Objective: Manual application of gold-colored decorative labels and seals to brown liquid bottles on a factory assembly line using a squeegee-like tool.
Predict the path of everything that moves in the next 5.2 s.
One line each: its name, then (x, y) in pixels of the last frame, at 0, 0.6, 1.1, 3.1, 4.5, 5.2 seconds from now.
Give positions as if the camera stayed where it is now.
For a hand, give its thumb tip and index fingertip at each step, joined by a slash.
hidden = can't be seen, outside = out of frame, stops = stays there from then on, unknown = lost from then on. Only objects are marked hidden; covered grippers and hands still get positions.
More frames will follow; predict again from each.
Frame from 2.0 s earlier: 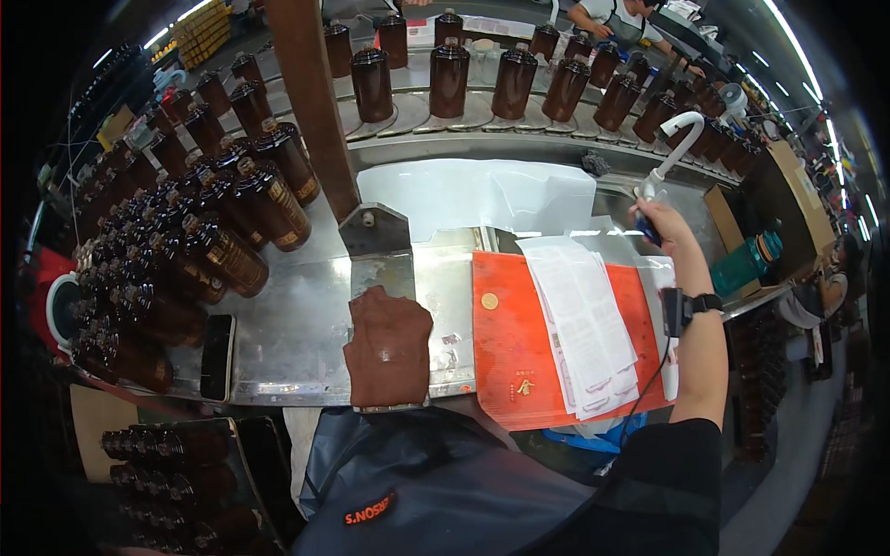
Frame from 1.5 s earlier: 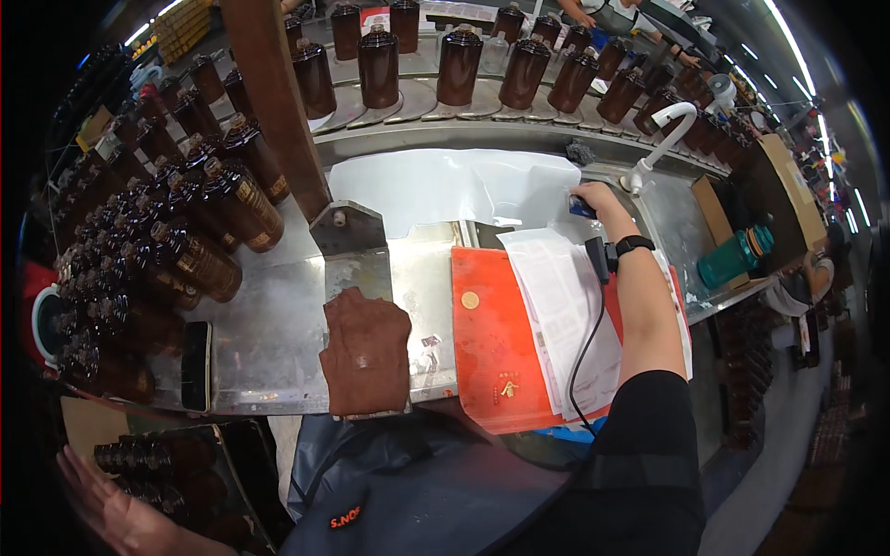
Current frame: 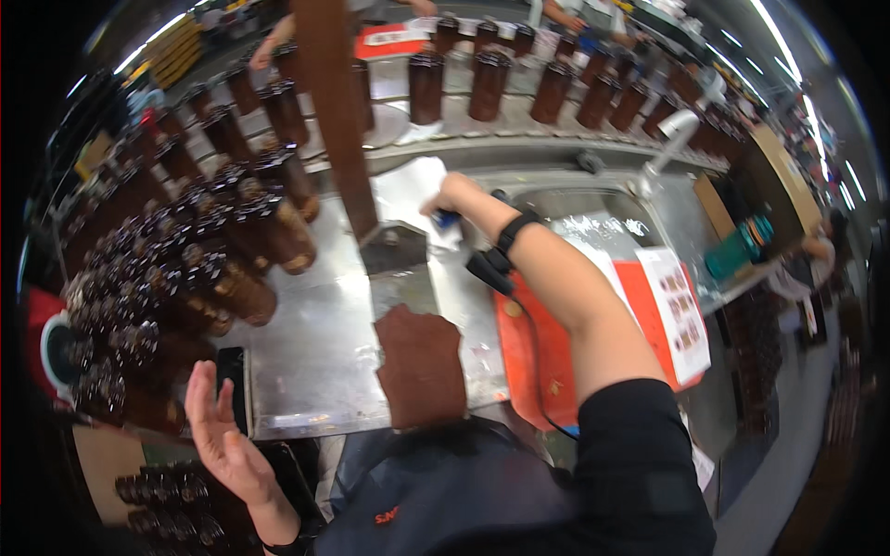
blue squeegee: (445, 220) (754, 296) (694, 383) (629, 235) (617, 219) (653, 191)
blank white backing sheet: (414, 197) (749, 240) (708, 354) hidden hidden hidden
white sheet of gold decals: hidden hidden hidden (586, 219) hidden (615, 206)
left hand: (224, 432)/(195, 374) (226, 385)/(215, 333) (295, 380)/(277, 333) (381, 409)/(351, 374) (380, 405)/(352, 373) (385, 402)/(360, 370)
right hand: (417, 216)/(445, 204) (756, 261)/(758, 259) (693, 364)/(691, 373) (617, 205)/(618, 201) (603, 216)/(602, 219) (649, 189)/(644, 176)

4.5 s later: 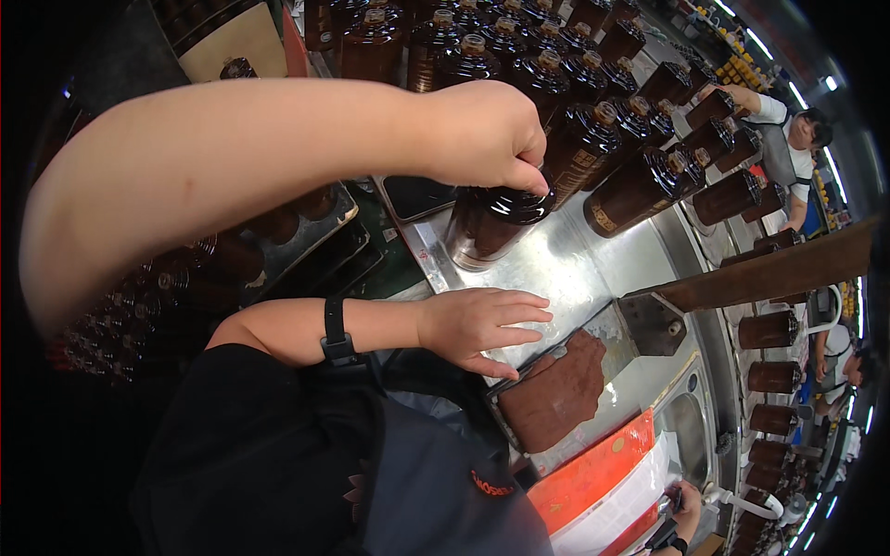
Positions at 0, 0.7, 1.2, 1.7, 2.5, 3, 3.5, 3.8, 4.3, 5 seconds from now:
blue squeegee: (674, 499) (703, 521) (722, 492) (734, 523) (736, 524) (791, 494) (819, 458) (828, 418) (840, 421) (649, 404)
white sheet of gold decals: hidden (682, 495) (698, 467) (706, 487) (729, 499) (760, 469) (779, 438) (787, 411) (800, 411) (710, 362)
left hand: (507, 371)/(537, 337) (512, 375)/(541, 343) (499, 377)/(518, 339) (505, 378)/(534, 346) (489, 370)/(521, 343) (499, 373)/(528, 356) (536, 365)/(562, 347) (534, 369)/(559, 351) (527, 362)/(550, 343) (513, 370)/(536, 352)
right hand: (675, 486)/(672, 486) (704, 518)/(714, 509) (719, 497)/(738, 475) (740, 504)/(750, 493) (758, 496)/(755, 491) (812, 460)/(810, 453) (840, 430)/(840, 426) (849, 398)/(850, 398) unknown

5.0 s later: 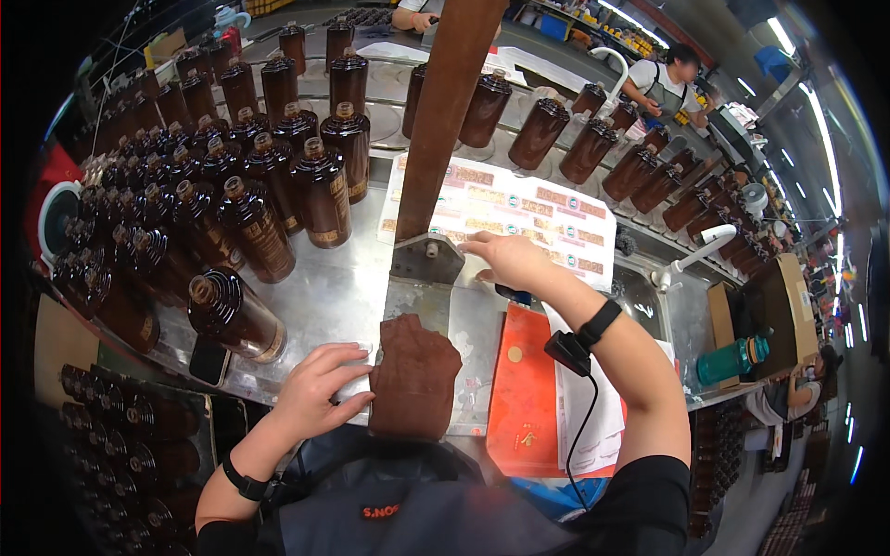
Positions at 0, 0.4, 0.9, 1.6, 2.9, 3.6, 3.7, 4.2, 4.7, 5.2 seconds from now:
blue squeegee: (513, 292) (617, 278) (626, 292) (637, 280) (619, 287) (501, 351) (499, 348) (650, 325) hidden hidden
brown bottle with gold lettering: (238, 317) (238, 317) (238, 317) (238, 317) (238, 317) (238, 317) (238, 317) (238, 317) (249, 307) (136, 371)
brown glass bottle: hidden hidden hidden hidden (504, 260) (421, 344) (429, 330) (432, 338) stops
right hand: (481, 273)/(467, 245) (597, 261)/(613, 268) (609, 267)/(613, 276) (619, 262)/(636, 261) (562, 209)/(558, 191) (452, 299)/(448, 292) (457, 296)/(456, 284) (657, 310)/(651, 310) (631, 294)/(635, 291) (634, 301)/(642, 290)

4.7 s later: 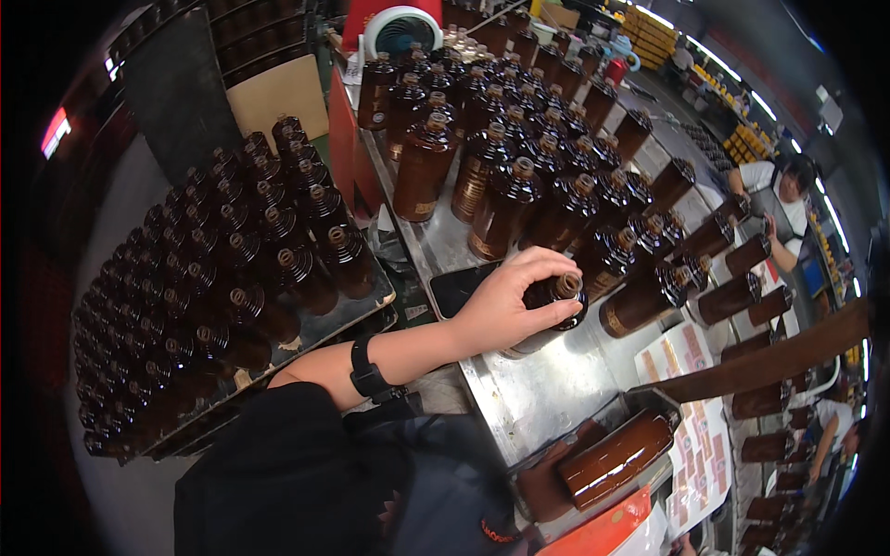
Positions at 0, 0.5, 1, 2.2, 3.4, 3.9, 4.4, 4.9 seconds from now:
blue squeegee: hidden hidden hidden (673, 533) (688, 532) outside outside outside
brown bottle with gold lettering: (545, 309) (460, 252) (450, 188) (459, 216) (459, 216) hidden hidden hidden
gold label strip with round green seal: (679, 487) (679, 487) (679, 487) (679, 487) (699, 490) (669, 536) (709, 527) (686, 491)
left hand: (570, 311)/(579, 271) (469, 189)/(482, 159) (474, 138)/(474, 125) (424, 145)/(425, 121) (498, 245)/(522, 219) (547, 355)/(574, 341) (641, 430)/(667, 416) (641, 514)/(664, 500)
right hand: (698, 537)/(700, 538) (689, 544)/(699, 542) (696, 538)/(695, 534) (682, 512)/(678, 520) (710, 506)/(709, 509) (664, 550)/(663, 555) (715, 532)/(718, 529) (713, 529)/(716, 524)

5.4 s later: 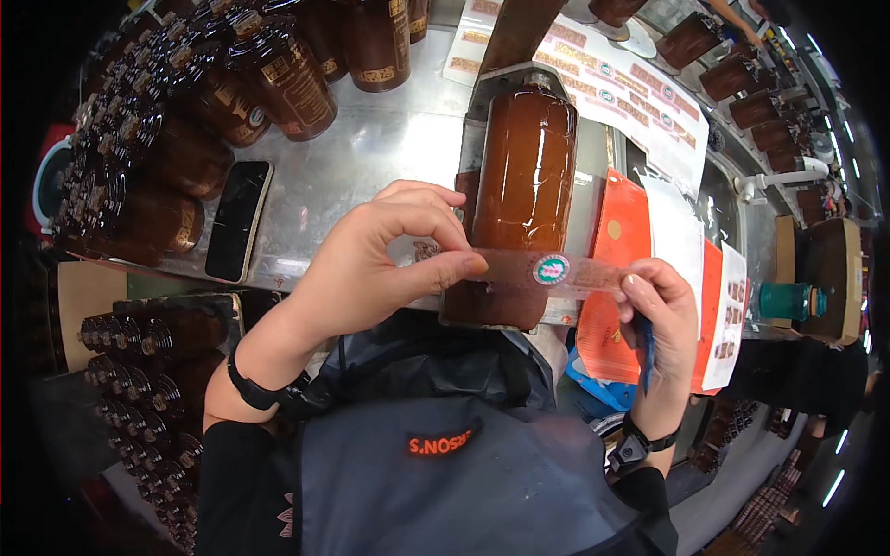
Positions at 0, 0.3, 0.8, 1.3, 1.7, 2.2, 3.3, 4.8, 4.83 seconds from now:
blue squeegee: (644, 347) (624, 331) (609, 320) (601, 314) (598, 316) (601, 318) (594, 315) (574, 321) (574, 320)
gold label strip with round green seal: (549, 270) (537, 258) (519, 247) (515, 244) (515, 245) (512, 246) (516, 250) (503, 255) (503, 254)
left hand: (465, 276)/(460, 271) (470, 255)/(463, 256) (457, 236)/(457, 244) (455, 231)/(457, 241) (455, 231)/(457, 241) (449, 232)/(451, 242) (453, 231)/(451, 237) (528, 273)/(504, 166) (528, 273)/(504, 166)
right hand: (626, 280)/(622, 272) (607, 265)/(601, 259) (592, 250)/(583, 247) (584, 246)/(574, 246) (578, 246)/(569, 247) (582, 249)/(572, 251) (575, 249)/(567, 250) (540, 261)/(537, 206) (540, 261)/(537, 206)

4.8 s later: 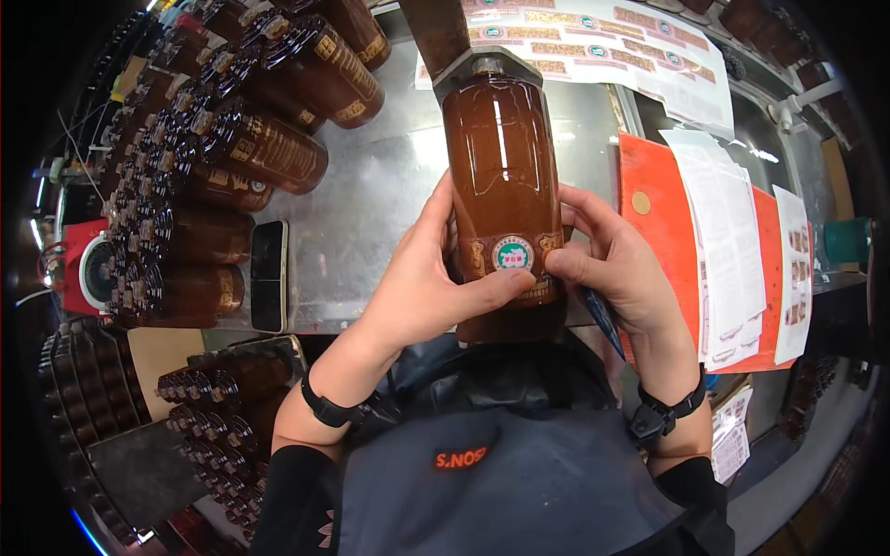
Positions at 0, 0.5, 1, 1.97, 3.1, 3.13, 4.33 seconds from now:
blue squeegee: (601, 317) (601, 304) (601, 304) (603, 317) (594, 313) (595, 311) (562, 247)
brown glass bottle: (503, 188) (504, 180) (502, 180) (501, 182) (499, 187) (498, 185) (484, 181)
gold label strip with round green seal: (512, 256) (513, 253) (510, 252) (489, 253) (497, 254) (499, 252) (480, 248)
left hand: (529, 277)/(487, 163) (515, 250)/(479, 160) (516, 249)/(481, 162) (510, 278)/(456, 147) (500, 253)/(464, 161) (500, 252)/(464, 161) (486, 294)/(430, 148)
right hand: (544, 259)/(542, 194) (546, 243)/(538, 188) (547, 238)/(539, 189) (552, 250)/(546, 197) (547, 241)/(537, 196) (547, 238)/(538, 195) (579, 238)/(572, 208)

